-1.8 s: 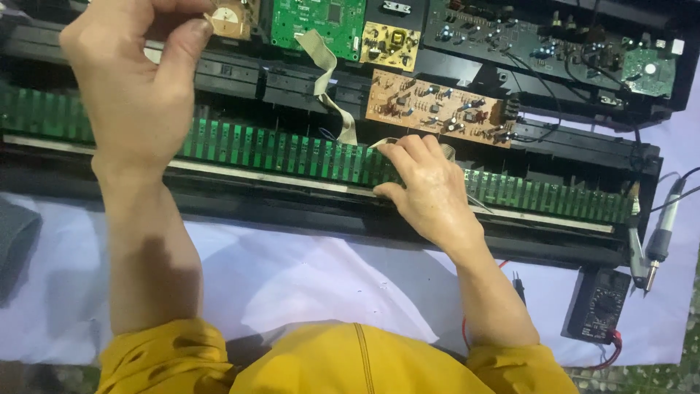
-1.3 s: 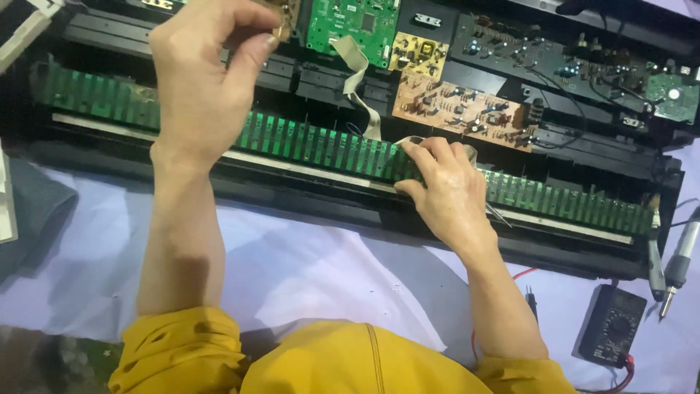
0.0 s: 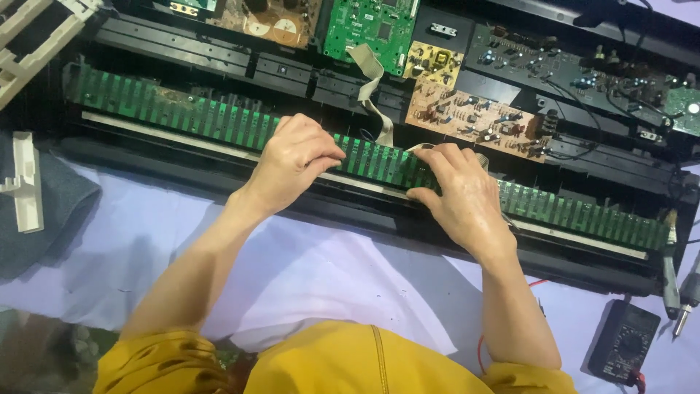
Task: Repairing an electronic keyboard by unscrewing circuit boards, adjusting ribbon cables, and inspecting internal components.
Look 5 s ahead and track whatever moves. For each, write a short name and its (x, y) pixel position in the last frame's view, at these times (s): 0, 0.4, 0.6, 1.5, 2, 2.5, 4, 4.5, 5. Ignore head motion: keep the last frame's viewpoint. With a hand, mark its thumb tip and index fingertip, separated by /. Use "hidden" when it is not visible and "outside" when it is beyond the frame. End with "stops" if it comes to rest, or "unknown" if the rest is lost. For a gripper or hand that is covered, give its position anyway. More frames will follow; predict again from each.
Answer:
clear-handled tester screwdriver: (507, 221) (508, 222) (508, 222) (455, 176) (352, 152) (356, 150) hidden hidden (344, 168)
right hand: (413, 195)/(417, 154) (412, 194)/(419, 155) (412, 194)/(419, 155) (457, 184)/(441, 154) (365, 138)/(358, 127) (368, 131)/(361, 120) (347, 166)/(336, 173) (350, 168)/(344, 168) (356, 162)/(351, 166)

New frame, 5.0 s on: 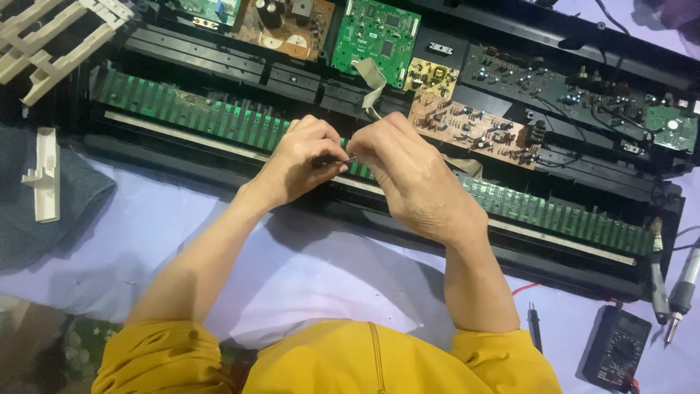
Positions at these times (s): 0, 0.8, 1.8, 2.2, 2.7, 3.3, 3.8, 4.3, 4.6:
clear-handled tester screwdriver: (352, 159) (355, 154) (356, 148) (357, 145) (356, 146) (359, 141) (361, 137) (359, 139) (356, 142)
left hand: (346, 167)/(345, 160) (347, 168)/(344, 161) (344, 164)/(341, 162) (342, 163)/(339, 163) (342, 168)/(340, 163) (337, 164)/(323, 163) (345, 168)/(341, 161) stops
right hand: (363, 153)/(359, 157) (362, 150)/(357, 151) (353, 157)/(326, 140) (347, 141)/(334, 133) (348, 139)/(349, 114) (329, 152)/(311, 128) (336, 136)/(356, 121) (347, 133)/(352, 117) (337, 153)/(319, 128)

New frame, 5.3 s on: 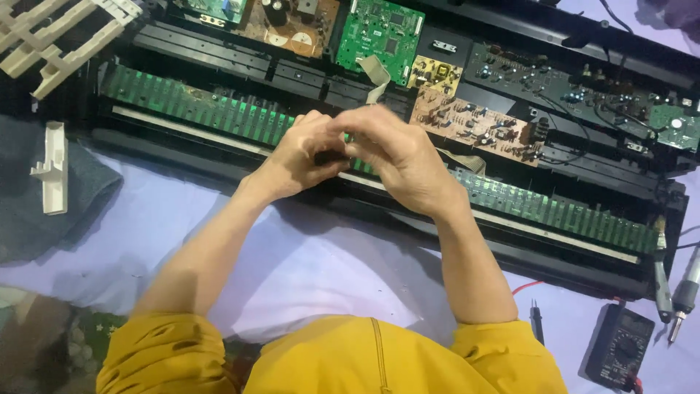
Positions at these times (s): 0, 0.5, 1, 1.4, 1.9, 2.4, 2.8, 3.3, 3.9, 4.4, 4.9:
clear-handled tester screwdriver: (353, 142) (361, 133) (361, 135) (364, 137) (367, 138) (352, 147) (359, 131) (338, 146) (347, 142) (355, 140) (352, 152)
left hand: (345, 164)/(345, 156) (347, 167)/(344, 158) (348, 162)/(343, 158) (343, 159)/(333, 156) (347, 165)/(344, 158) (344, 164)/(339, 157) (341, 165)/(343, 158) (342, 163)/(330, 160) (345, 165)/(334, 160) (344, 162)/(341, 158) (344, 162)/(340, 159)
right hand: (342, 141)/(325, 121) (353, 125)/(354, 105) (351, 131)/(346, 119) (345, 158)/(317, 141) (362, 115)/(376, 112) (346, 143)/(338, 131) (357, 134)/(346, 93) (326, 143)/(306, 121) (346, 121)/(334, 111) (354, 130)/(337, 118) (347, 133)/(347, 130)

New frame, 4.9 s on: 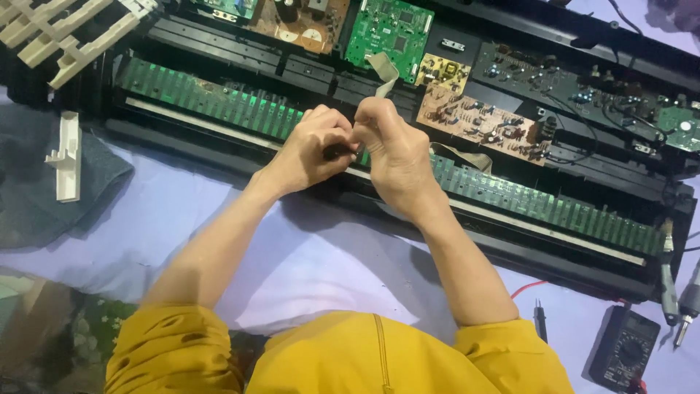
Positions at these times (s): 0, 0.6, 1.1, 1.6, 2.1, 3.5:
clear-handled tester screwdriver: (361, 144) (424, 114) (612, 248) (631, 315) (609, 293) (652, 347)
left hand: (351, 157)/(348, 153) (354, 158)/(350, 154) (341, 142)/(342, 144) (313, 118)/(318, 117) (223, 110)/(231, 100) (378, 189)/(393, 148)
right hand: (357, 125)/(356, 123) (431, 99)/(434, 81) (665, 243)/(691, 212) outside/(672, 289) outside/(655, 285) outside

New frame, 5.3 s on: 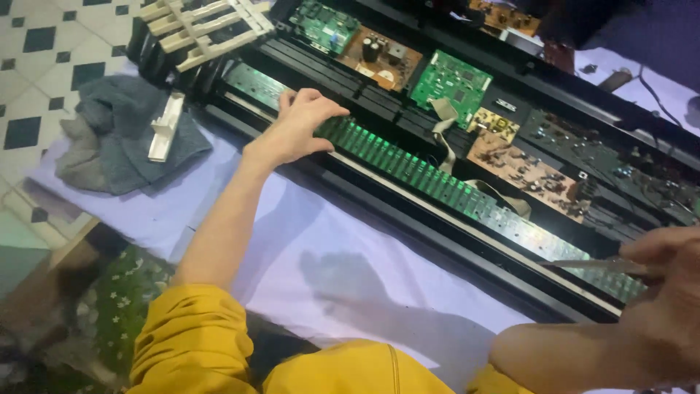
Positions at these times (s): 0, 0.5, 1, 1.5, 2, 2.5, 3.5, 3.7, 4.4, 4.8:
clear-handled tester screwdriver: (621, 266) (602, 255) (586, 245) (566, 222) (330, 67) (321, 63) (314, 69) (311, 72) stops
left hand: (333, 150)/(347, 116) (318, 138)/(325, 98) (296, 128)/(300, 94) (301, 132)/(304, 95) (312, 118)/(308, 98) (312, 117)/(311, 94) (317, 126)/(312, 94) stops

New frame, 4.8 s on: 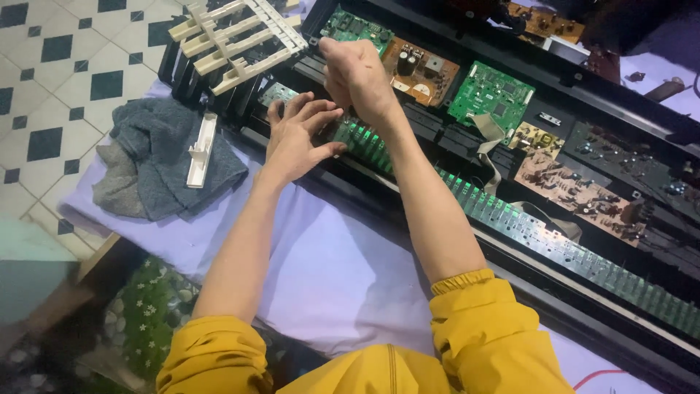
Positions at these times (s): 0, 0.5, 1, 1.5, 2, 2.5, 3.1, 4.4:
clear-handled tester screwdriver: (348, 104) (345, 104) (345, 103) (350, 103) (364, 96) stops
left hand: (346, 147)/(342, 116) (346, 148)/(341, 117) (346, 149)/(341, 116) (335, 131)/(327, 102) (271, 106)/(275, 101) (287, 108)/(286, 111) (258, 99)/(261, 98) (255, 102)/(254, 101)
right hand: (322, 45)/(351, 87) (329, 51)/(312, 65) (336, 52)/(317, 64) (368, 43)/(348, 45) (393, 39)/(375, 41) stops

